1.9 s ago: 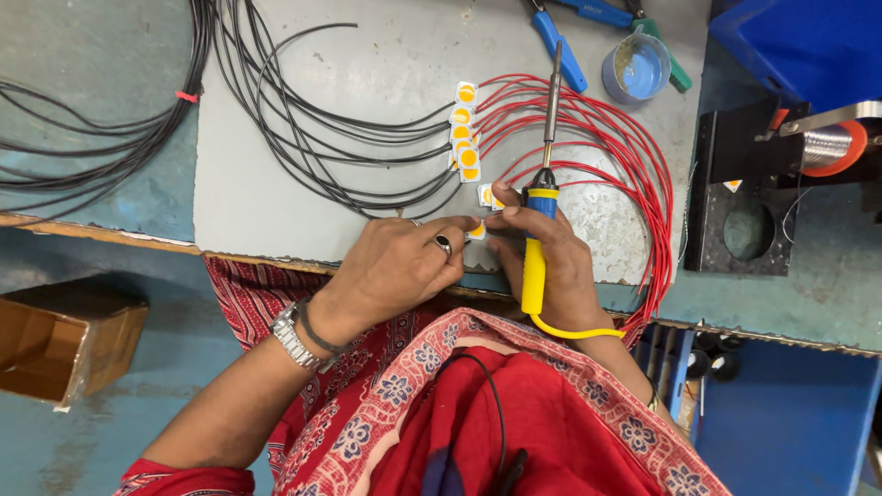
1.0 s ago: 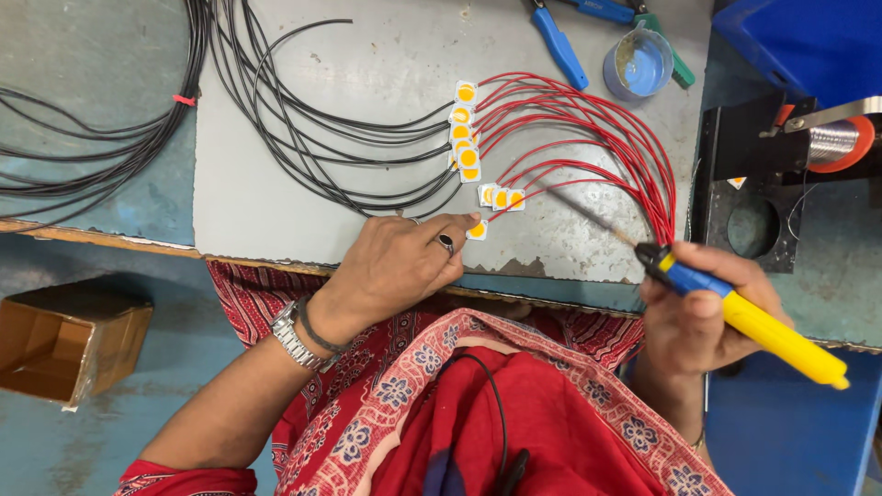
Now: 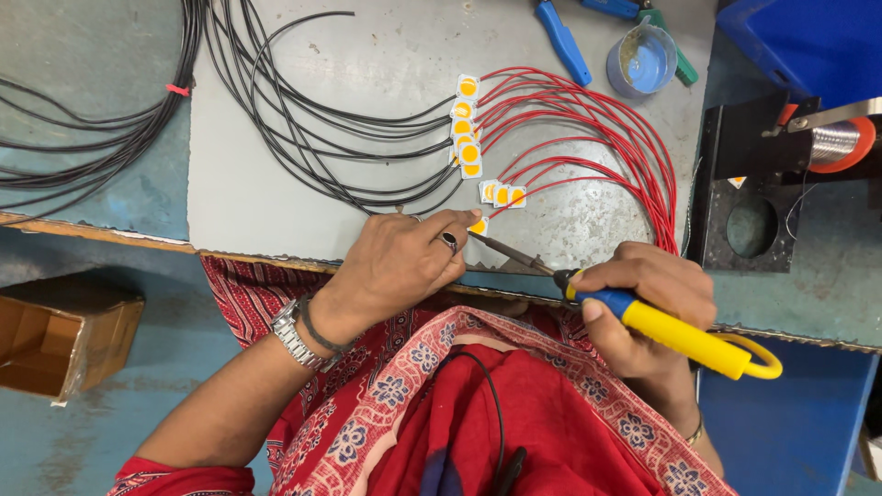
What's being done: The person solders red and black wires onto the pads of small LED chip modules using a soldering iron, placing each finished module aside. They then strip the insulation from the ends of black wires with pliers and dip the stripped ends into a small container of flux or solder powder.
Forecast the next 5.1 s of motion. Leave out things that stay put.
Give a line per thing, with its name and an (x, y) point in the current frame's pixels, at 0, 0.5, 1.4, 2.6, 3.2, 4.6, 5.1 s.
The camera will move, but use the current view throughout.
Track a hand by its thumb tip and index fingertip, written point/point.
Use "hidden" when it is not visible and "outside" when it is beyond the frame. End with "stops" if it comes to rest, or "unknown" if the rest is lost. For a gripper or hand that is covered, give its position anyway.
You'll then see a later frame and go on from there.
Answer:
yellow and blue soldering iron: (604, 300) (625, 298) (635, 294) (601, 141) (502, 72) (545, 58) (567, 60)
left hand: (457, 246)/(456, 232) (460, 247)/(455, 235) (461, 247)/(464, 229) (385, 198)/(364, 152) (389, 161)/(384, 148) unknown
right hand: (582, 293)/(588, 277) (601, 294)/(602, 273) (609, 288)/(610, 266) (514, 205)/(569, 152) (471, 140)/(468, 84) (527, 106)/(533, 56) (546, 115)/(559, 63)

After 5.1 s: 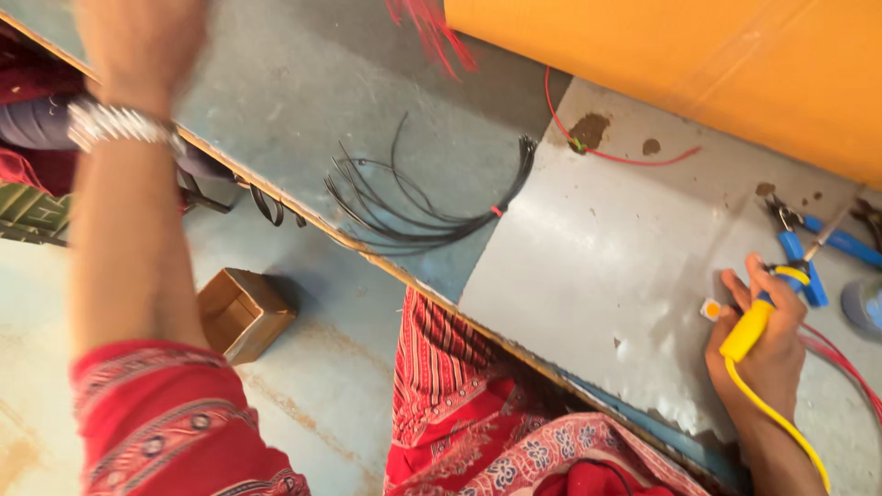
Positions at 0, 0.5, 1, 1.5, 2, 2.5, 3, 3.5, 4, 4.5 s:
yellow and blue soldering iron: (783, 284) (818, 325) (806, 319) outside outside outside outside outside outside hidden
bunch of LED modules with red and black wires: hidden (205, 17) outside outside hidden hidden hidden hidden hidden hidden
black wire bundle with red tie: (462, 229) (462, 229) (462, 229) (407, 234) (451, 272) (521, 327) (549, 335) stops
right hand: (727, 312)/(759, 276) (757, 340)/(800, 326) (739, 342)/(784, 322) (839, 443)/outside outside outside outside (709, 427)/(704, 386) (614, 342)/(602, 330) (597, 359)/(593, 342)

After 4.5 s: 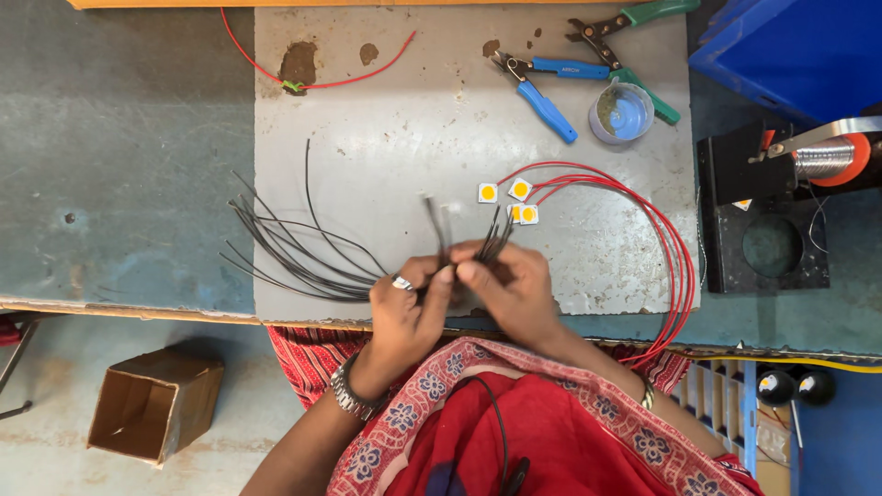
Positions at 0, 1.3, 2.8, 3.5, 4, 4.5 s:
black wire bundle with red tie: (375, 289) (373, 284) (378, 279) (195, 260) (129, 268) (129, 268)
small bunch of black wires: (492, 245) (487, 235) (489, 248) (589, 290) (433, 263) (443, 275)
left hand: (445, 271)/(443, 269) (447, 265)/(440, 264) (452, 259)/(444, 246) (252, 224)/(247, 205) (401, 317)/(425, 309) (436, 306)/(443, 293)
right hand: (463, 269)/(455, 256) (469, 260)/(465, 251) (488, 255)/(482, 248) (659, 312)/(653, 273) (447, 252)/(439, 237) (466, 246)/(464, 201)

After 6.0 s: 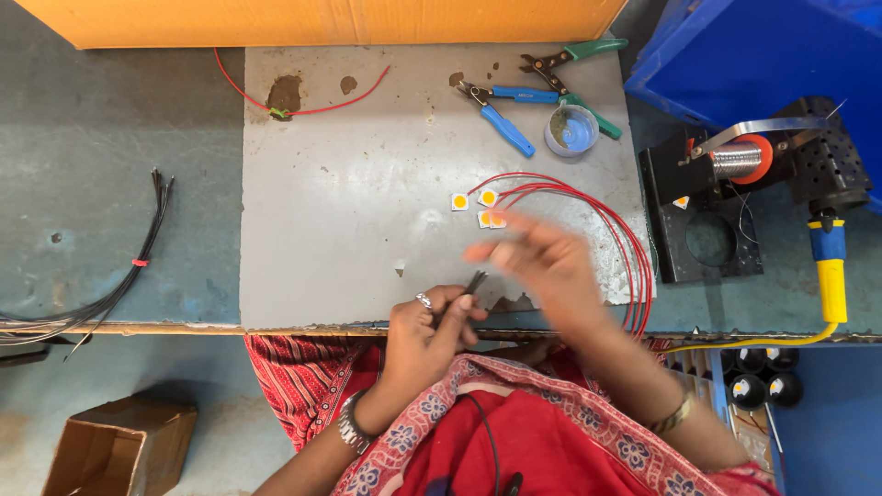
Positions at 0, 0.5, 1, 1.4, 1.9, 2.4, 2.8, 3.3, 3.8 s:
small bunch of black wires: (469, 291) (452, 279) (458, 279) (459, 286) (460, 276) (456, 268) stops
blue-handled cutting pliers: (503, 109) (501, 103) (485, 96) (512, 107) (524, 306) (511, 289) (512, 288) (504, 287) (504, 288)
left hand: (464, 300)/(471, 298) (448, 291)/(458, 289) (455, 290)/(460, 286) (462, 288)/(465, 289) (458, 284)/(462, 274) (451, 277)/(458, 264) stops
right hand: (502, 245)/(496, 209) (495, 127)/(495, 85) (483, 118)/(475, 80) (516, 122)/(500, 96) (528, 313)/(502, 302) (502, 300)/(482, 291) (503, 300)/(484, 291) (491, 299)/(477, 282) (492, 302)/(479, 280)

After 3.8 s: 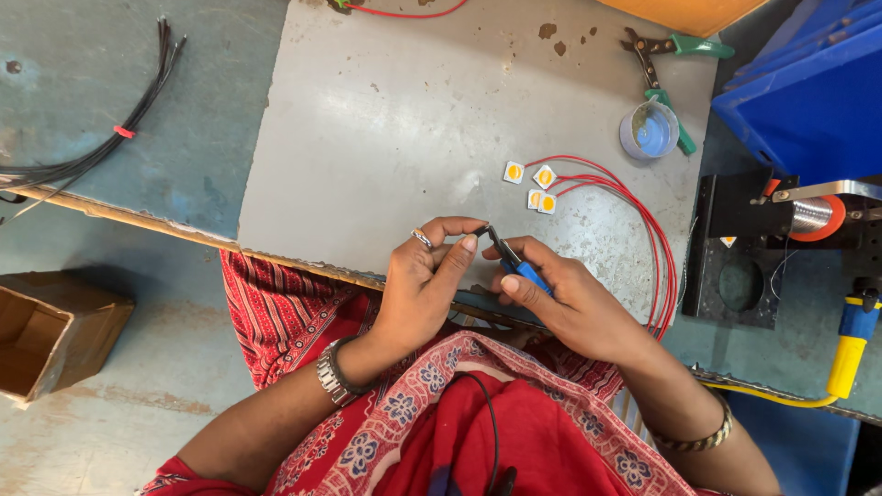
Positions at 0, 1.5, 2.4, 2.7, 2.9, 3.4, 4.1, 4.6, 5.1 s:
small bunch of black wires: (478, 231) (483, 242) (475, 237) (473, 237) (473, 238) (470, 233) (472, 221) (475, 199) (513, 219)
blue-handled cutting pliers: (524, 271) (534, 275) (530, 273) (525, 274) (528, 274) (533, 268) (543, 88) (523, 47) (523, 47)
left hand: (470, 243)/(483, 229) (472, 252)/(487, 239) (464, 242)/(476, 241) (464, 243)/(475, 240) (464, 244)/(475, 241) (461, 237)/(473, 241) (458, 228)/(465, 240) (469, 216)/(476, 227) (498, 243)/(507, 221)
right hand: (506, 282)/(494, 255) (514, 285)/(500, 273) (515, 283)/(493, 265) (512, 284)/(490, 268) (511, 285)/(492, 273) (518, 274)/(495, 260) (514, 102)/(516, 65) (536, 164)/(532, 137) (519, 206)/(504, 195)

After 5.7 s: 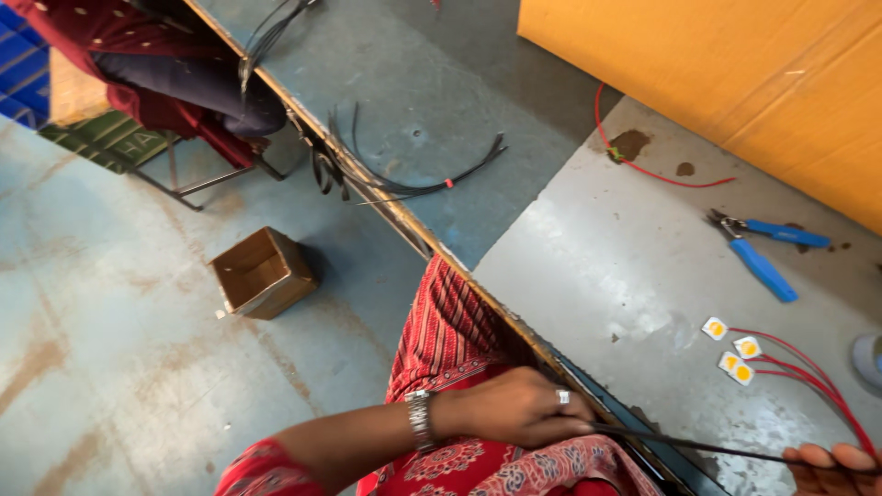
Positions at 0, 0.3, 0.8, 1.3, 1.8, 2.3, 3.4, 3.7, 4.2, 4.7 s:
small bunch of black wires: (675, 441) (663, 449) (678, 453) (665, 459) (730, 493) outside (702, 485) (609, 446) (718, 457) (744, 456)
left hand: (580, 436)/(580, 429) (513, 406)/(510, 399) (511, 395)/(506, 392) (499, 396)/(501, 395) (518, 444)/(514, 438) (520, 449)/(522, 441) (496, 421)/(498, 416) (457, 366)/(466, 349) (677, 482)/(693, 456) (707, 463)/(720, 457)
right hand: (866, 448)/(829, 441) (875, 482)/(833, 467) outside outside/(881, 469) outside outside outside (757, 487)/(740, 477) (733, 440)/(742, 440) (746, 437)/(743, 420)

